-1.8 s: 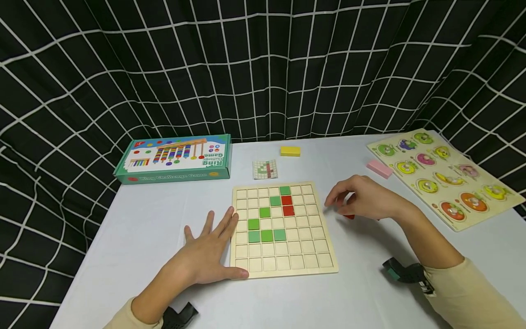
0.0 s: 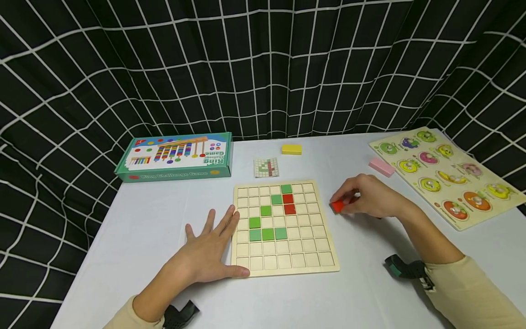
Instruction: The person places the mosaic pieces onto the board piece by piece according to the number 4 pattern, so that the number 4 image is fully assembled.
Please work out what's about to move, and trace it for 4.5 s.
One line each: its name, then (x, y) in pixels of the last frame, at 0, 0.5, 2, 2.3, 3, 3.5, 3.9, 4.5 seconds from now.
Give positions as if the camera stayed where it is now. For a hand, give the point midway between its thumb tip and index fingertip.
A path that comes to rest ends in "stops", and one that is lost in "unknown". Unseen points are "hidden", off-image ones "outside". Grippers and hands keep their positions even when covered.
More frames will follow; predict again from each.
red square mosaic tile: (337, 207) (325, 211) (293, 220) stops
right hand: (342, 208) (330, 212) (299, 222) (299, 223) (307, 210) (336, 200) (354, 197) (359, 203)

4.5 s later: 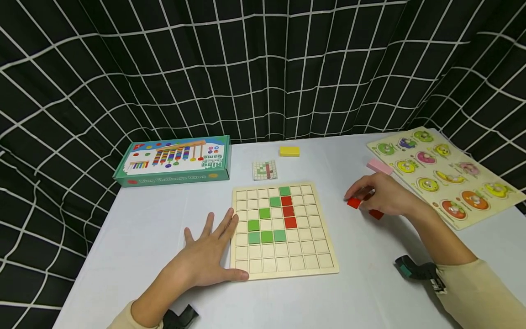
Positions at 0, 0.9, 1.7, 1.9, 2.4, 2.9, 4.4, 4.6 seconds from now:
red square mosaic tile: (354, 203) (347, 202) (331, 207) (322, 212) (304, 225) (294, 233) stops
right hand: (357, 203) (351, 203) (335, 209) (326, 214) (309, 226) (301, 234) (321, 218) (333, 211)

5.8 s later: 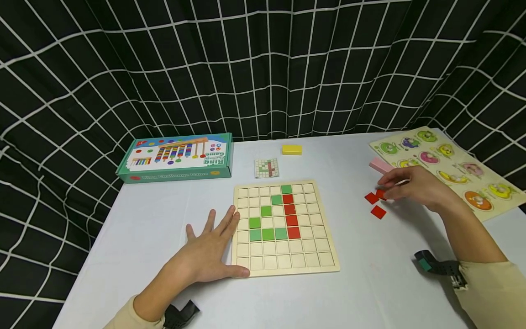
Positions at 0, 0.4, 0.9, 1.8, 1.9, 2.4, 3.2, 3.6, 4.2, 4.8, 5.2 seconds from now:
red square mosaic tile: (381, 194) (381, 194) (381, 193) (359, 195) (352, 198) (326, 216) (304, 240) (298, 245) stops
right hand: (386, 190) (386, 194) (385, 194) (362, 197) (357, 201) (330, 217) (312, 242) (306, 246) (304, 248) (314, 238) (339, 220)

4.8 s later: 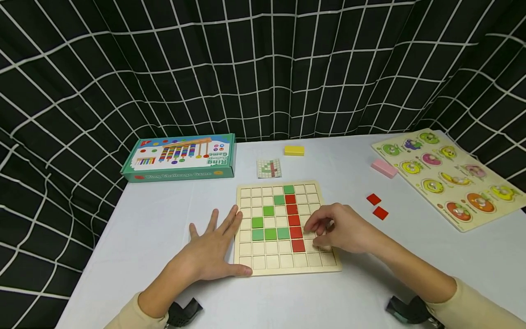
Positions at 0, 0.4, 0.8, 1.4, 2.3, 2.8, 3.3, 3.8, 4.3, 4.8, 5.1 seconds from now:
red square mosaic tile: (374, 199) (374, 199) (374, 199) (374, 199) (372, 198) (369, 196) (355, 203) (336, 219) (319, 239) (305, 256) (302, 258)
right hand: (316, 238) (341, 221) (363, 207) (377, 199) (375, 199) (370, 197) (359, 205) (340, 222) (323, 242) (312, 257) (310, 260)

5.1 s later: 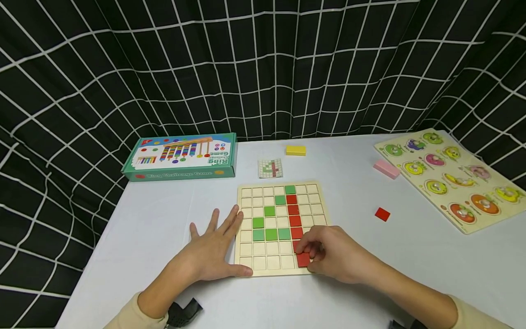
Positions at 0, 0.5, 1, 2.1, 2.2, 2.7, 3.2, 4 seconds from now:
right hand: (311, 261) (310, 263) (310, 260) (363, 218) (367, 217) (381, 214) (384, 217) (380, 215)

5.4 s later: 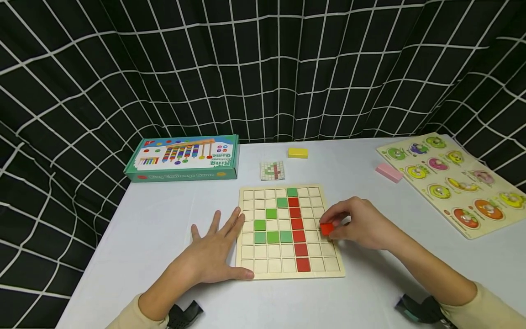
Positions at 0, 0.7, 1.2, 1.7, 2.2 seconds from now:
red square mosaic tile: (327, 228) (315, 235) stops
right hand: (329, 232) (320, 237) (317, 239) (318, 231) unknown

